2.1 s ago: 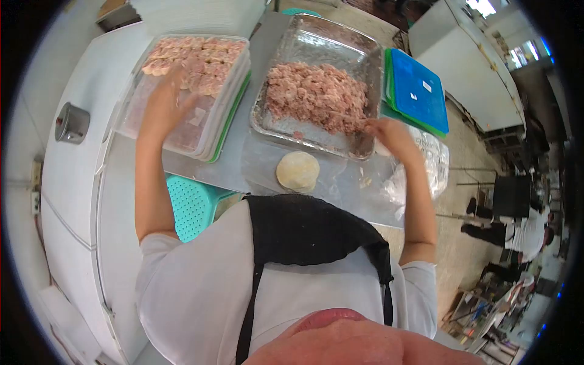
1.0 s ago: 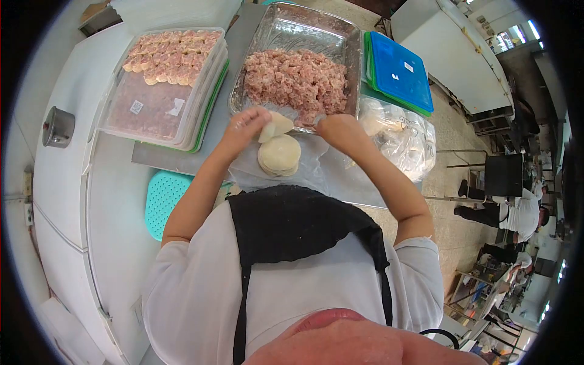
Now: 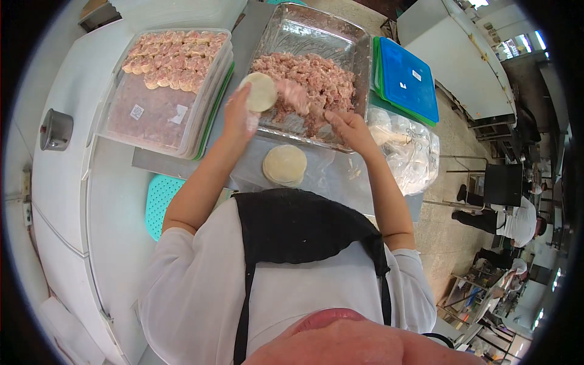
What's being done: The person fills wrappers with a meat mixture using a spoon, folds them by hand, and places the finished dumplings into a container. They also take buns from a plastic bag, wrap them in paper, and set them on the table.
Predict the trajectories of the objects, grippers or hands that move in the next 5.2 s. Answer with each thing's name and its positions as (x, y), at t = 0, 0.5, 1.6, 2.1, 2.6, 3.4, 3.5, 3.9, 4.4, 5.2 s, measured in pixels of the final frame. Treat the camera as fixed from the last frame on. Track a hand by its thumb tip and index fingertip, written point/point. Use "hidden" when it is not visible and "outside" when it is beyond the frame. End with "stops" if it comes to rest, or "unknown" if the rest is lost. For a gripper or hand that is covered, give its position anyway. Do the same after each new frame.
metal spreading spoon: (312, 109) (300, 101) (316, 98) (331, 102) (325, 100) (315, 105) (316, 106) (328, 111) (353, 130) (335, 113)
round dumpling wrapper: (258, 92) (269, 90) (270, 87) (276, 90) (269, 87) (132, 82) (135, 79) (138, 79) stops
round dumpling wrapper: (286, 163) (286, 163) (286, 163) (286, 163) (286, 163) (286, 163) (286, 163) (286, 163) (289, 164) (286, 114)
left hand: (246, 82)/(253, 76) (241, 63)/(275, 62) (285, 97)/(286, 84) (291, 103)/(299, 66) (285, 102)/(282, 80) (139, 87)/(127, 70) (141, 82)/(128, 64) (144, 83)/(139, 58) (281, 165)/(288, 155) (282, 104)/(288, 102)
right hand: (327, 115)/(323, 117) (325, 116)/(325, 102) (338, 118)/(335, 103) (359, 124)/(352, 113) (353, 117)/(350, 99) (329, 119)/(331, 110) (330, 119)/(331, 110) (354, 116)/(352, 114) (363, 128)/(369, 133) (348, 122)/(343, 131)

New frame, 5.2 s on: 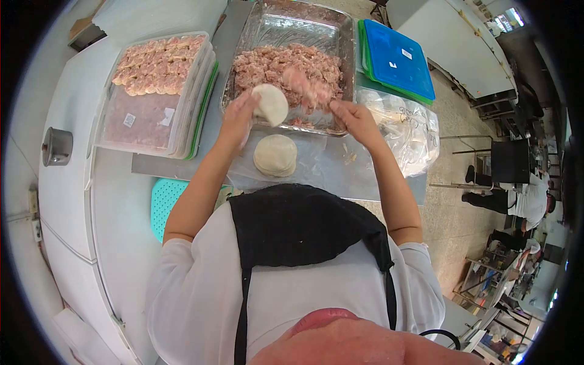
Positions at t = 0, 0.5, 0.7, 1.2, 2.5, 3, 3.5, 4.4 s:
metal spreading spoon: (318, 97) (295, 70) (294, 95) (288, 80) (340, 86) (323, 86) (346, 79) (345, 97)
round dumpling wrapper: (270, 104) (278, 65) (255, 83) (249, 82) (289, 78) (280, 78) (285, 70) (289, 88)
left hand: (261, 94)/(269, 91) (250, 47)/(276, 41) (226, 59)/(256, 53) (223, 47)/(257, 48) (309, 84)/(303, 60) (304, 86)/(296, 71) (310, 76)/(305, 66) (315, 101)/(312, 77)
right hand: (332, 104)/(329, 114) (309, 88)/(305, 80) (318, 107)/(318, 95) (315, 102)/(316, 83) (362, 101)/(357, 94) (346, 100)/(340, 87) (368, 95)/(362, 78) (379, 110)/(374, 93)

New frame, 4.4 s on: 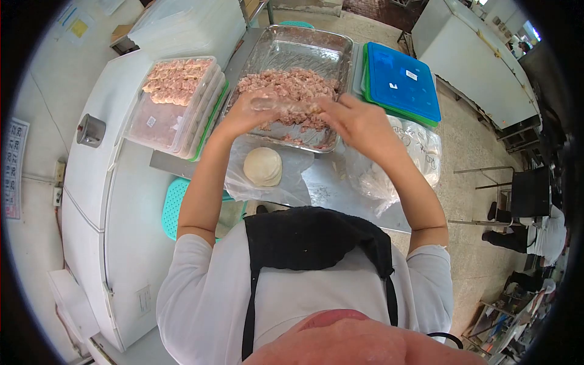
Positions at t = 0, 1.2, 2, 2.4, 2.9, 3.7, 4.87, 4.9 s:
metal spreading spoon: (294, 107) (267, 110) (315, 139) (323, 109) (304, 135) (277, 136) (285, 97) (291, 95)
round dumpling wrapper: (262, 104) (143, 94) (146, 89) stops
round dumpling wrapper: (263, 165) (263, 165) (263, 165) (269, 165) (264, 164) (218, 116) (251, 94) (252, 91)
left hand: (280, 114)/(280, 94) (144, 98)/(137, 84) (188, 116)/(189, 99) (269, 168)/(270, 157) (259, 150)/(259, 150) (203, 106)/(210, 99) (234, 76)/(252, 71) (238, 77)/(254, 71)
right hand: (328, 117)/(324, 102) (272, 126)/(278, 115) (328, 130)/(331, 133) (339, 112)/(346, 115) (319, 137)/(322, 139) (291, 134)/(299, 139) (301, 106)/(305, 102) (307, 101)/(310, 101)

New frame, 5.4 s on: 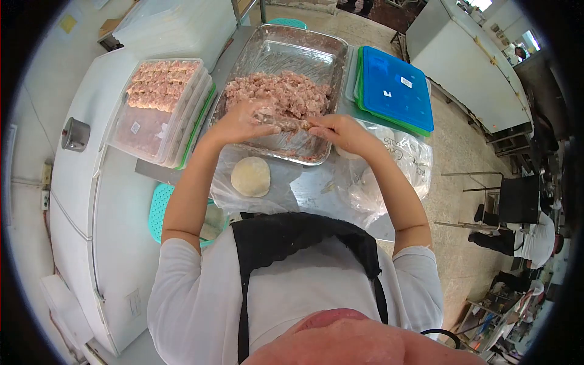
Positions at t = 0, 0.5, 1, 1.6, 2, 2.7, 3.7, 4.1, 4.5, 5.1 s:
metal spreading spoon: (290, 122) (309, 111) (274, 130) (174, 124) (212, 127) (250, 133) (298, 131) (293, 139) (280, 150) (246, 118)
round dumpling wrapper: (263, 117) (252, 112) (234, 117) (128, 135) (108, 111) (118, 99) hidden hidden hidden hidden
round dumpling wrapper: (251, 175) (251, 175) (251, 175) (251, 175) (251, 175) (251, 175) (258, 175) (254, 175) (213, 143) (235, 98)
left hand: (275, 124)/(276, 103) (265, 120)/(260, 103) (255, 130)/(254, 108) (150, 140)/(152, 120) (118, 109)/(114, 98) (126, 100)/(124, 89) (258, 183)/(259, 175) (248, 165)/(251, 164) (204, 138)/(211, 131) (195, 83)/(228, 74)
right hand: (313, 129)/(307, 119) (329, 120)/(328, 111) (297, 139)/(297, 123) (187, 139)/(192, 119) (216, 147)/(228, 132) (252, 156)/(260, 145) (309, 129)/(312, 131) (308, 138)/(312, 138) (292, 153)/(298, 154) (257, 129)/(264, 120)

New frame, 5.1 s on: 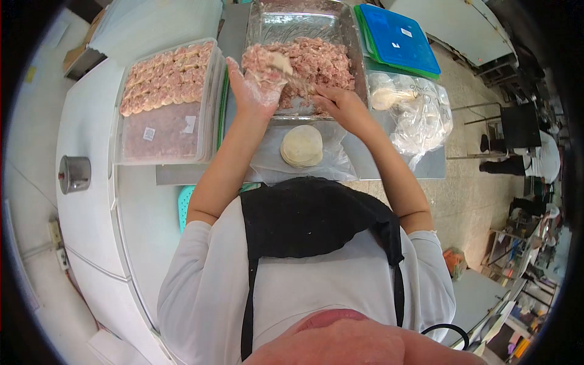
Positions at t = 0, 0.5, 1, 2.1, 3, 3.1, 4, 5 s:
metal spreading spoon: (299, 84) (321, 69) (334, 70) (360, 61) (359, 62) (358, 67) (354, 84) (306, 111)
round dumpling wrapper: (271, 68) (287, 63) (300, 72) (309, 61) (314, 66) (313, 68) (321, 79) (169, 113)
left hand: (229, 57)/(261, 44) (268, 44)/(286, 43) (284, 51)/(298, 44) (337, 65)/(322, 39) (338, 74)/(326, 50) (333, 78)/(325, 53) (345, 93)/(344, 68) (172, 123)/(163, 101)
right hand: (318, 92)/(318, 83) (335, 82)/(334, 69) (351, 81)/(350, 71) (378, 68)/(374, 72) (384, 69)/(374, 62) (386, 76)/(374, 69) (384, 93)/(370, 80) (324, 133)/(323, 120)

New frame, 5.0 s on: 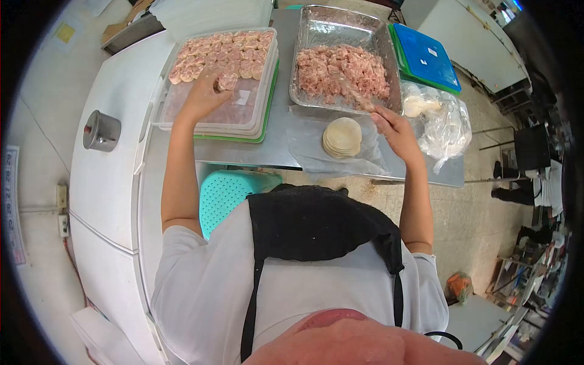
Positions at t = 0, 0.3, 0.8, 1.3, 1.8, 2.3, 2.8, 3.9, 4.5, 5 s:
metal spreading spoon: (358, 97) (387, 109) (383, 92) (381, 84) (384, 107) (370, 106) (353, 77) (389, 78) (405, 72) (389, 69)
round dumpling wrapper: (226, 82) (247, 86) (251, 82) stops
round dumpling wrapper: (343, 136) (343, 136) (343, 136) (343, 136) (346, 134) (316, 113) (321, 69) (361, 74) (365, 66) (338, 74)
left hand: (229, 90)/(223, 69) (253, 87)/(251, 57) (236, 83)/(239, 53) (291, 76)/(293, 67) (351, 131)/(347, 126) (316, 99)/(314, 97) (294, 49)/(321, 49) (383, 83)/(377, 67) (389, 75)/(382, 52) (363, 89)/(351, 68)
right hand: (373, 115)/(370, 107) (396, 135)/(390, 130) (396, 109)/(390, 105) (397, 85)/(397, 86) (398, 111)/(396, 110) (380, 104)/(380, 108) (368, 90)/(365, 83) (409, 89)/(401, 80) (424, 82)/(416, 76) (414, 79)/(407, 67)

